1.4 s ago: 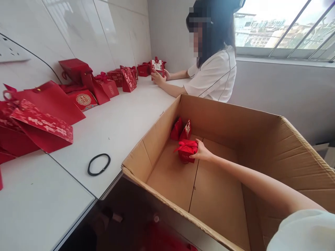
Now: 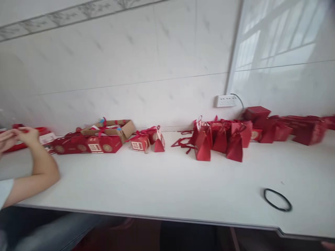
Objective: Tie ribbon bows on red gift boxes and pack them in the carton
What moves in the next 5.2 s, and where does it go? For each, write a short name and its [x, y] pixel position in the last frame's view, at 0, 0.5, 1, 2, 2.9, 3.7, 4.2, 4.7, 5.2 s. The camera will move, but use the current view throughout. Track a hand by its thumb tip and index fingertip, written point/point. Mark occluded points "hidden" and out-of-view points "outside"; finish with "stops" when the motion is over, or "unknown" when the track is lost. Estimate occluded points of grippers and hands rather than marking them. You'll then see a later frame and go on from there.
red gift box with gold lettering and bow: [140, 143] [138, 142] [133, 138] [178, 157] [182, 160] [181, 157] [181, 157] [180, 156] [182, 158]

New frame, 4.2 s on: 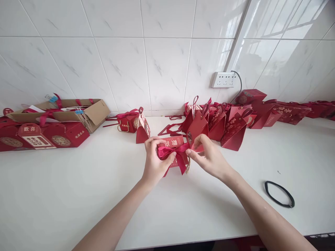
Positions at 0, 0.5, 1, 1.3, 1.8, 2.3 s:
left hand: [173, 152]/[165, 142] [170, 148]/[165, 152] [169, 147]/[165, 154] [168, 146]/[165, 155] [168, 151]/[166, 155] [162, 146]/[163, 152]
right hand: [185, 147]/[192, 149] [183, 169]/[192, 175] [190, 173]/[197, 177] [191, 175]/[198, 179] [190, 150]/[197, 158] [187, 146]/[197, 153]

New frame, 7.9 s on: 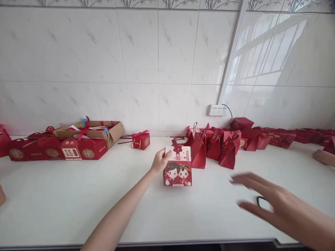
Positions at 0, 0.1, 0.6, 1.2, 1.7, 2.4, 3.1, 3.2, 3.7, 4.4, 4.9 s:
cartoon couple gift box with loop handle: [177, 168] [186, 181] [187, 180] [185, 176] [182, 167] [183, 186] [183, 184] [183, 184] [185, 184] [185, 184] [184, 182]
left hand: [171, 151]/[168, 158] [183, 161]/[175, 168] [183, 159]/[179, 163] [184, 161]/[181, 165] [178, 165]/[184, 157] [178, 158]/[177, 164] [180, 162]/[179, 170] [181, 162]/[179, 170] [181, 162]/[179, 171] [183, 167]/[181, 171] [182, 166]/[184, 166]
right hand: [227, 190]/[220, 173] [204, 164]/[201, 150] [185, 156]/[183, 155] [186, 159]/[187, 160] [182, 166]/[182, 160] [189, 162]/[186, 162] [185, 169]/[181, 164] [185, 168]/[182, 165] [187, 168]/[186, 170] [186, 164]/[188, 157] [185, 163]/[186, 166]

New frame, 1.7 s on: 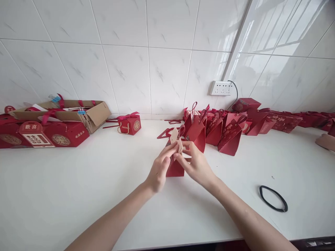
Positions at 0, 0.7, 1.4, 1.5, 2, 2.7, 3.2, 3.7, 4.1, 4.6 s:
cartoon couple gift box with loop handle: [175, 157] [176, 182] [176, 181] [177, 182] [179, 181] [179, 181] [177, 177] [185, 178] [191, 178] [174, 162]
left hand: [171, 155]/[179, 144] [171, 147]/[170, 154] [173, 152]/[171, 163] [174, 152]/[172, 163] [174, 153]/[172, 163] [177, 158]/[175, 163] [176, 157]/[178, 156] [167, 144]/[178, 159] [178, 161]/[185, 152] [168, 147]/[172, 153]
right hand: [175, 156]/[176, 148] [185, 152]/[181, 150] [180, 160]/[174, 156] [180, 159]/[175, 156] [183, 159]/[181, 162] [181, 155]/[184, 146] [181, 153]/[181, 156] [179, 153]/[185, 160] [184, 143]/[182, 157] [195, 139]/[187, 149]

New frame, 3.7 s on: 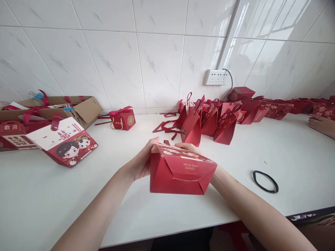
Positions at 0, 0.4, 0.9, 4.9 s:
cartoon couple gift box with loop handle: [181, 169] [187, 169] [169, 154] [157, 160]
left hand: [161, 136]/[173, 151] [172, 152]/[180, 144] [162, 140]/[167, 146] unknown
right hand: [174, 145]/[181, 151] [179, 135]/[177, 149] [190, 130]/[182, 140] [171, 189]/[158, 194]

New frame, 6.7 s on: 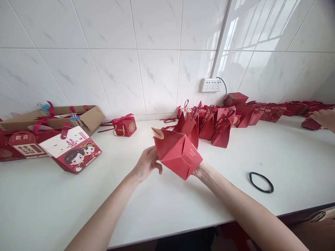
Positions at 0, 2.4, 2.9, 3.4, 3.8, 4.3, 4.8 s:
cartoon couple gift box with loop handle: [177, 153] outside hidden hidden hidden hidden hidden
cartoon couple gift box with loop handle: [73, 150] [73, 150] [73, 150] [91, 158] [152, 217] [173, 220] [174, 218]
left hand: [163, 149]/[163, 160] [187, 175]/[185, 177] [108, 155]/[100, 143] [101, 144]/[102, 145] [163, 173]/[151, 184] [173, 174]/[163, 186] [172, 173]/[164, 185]

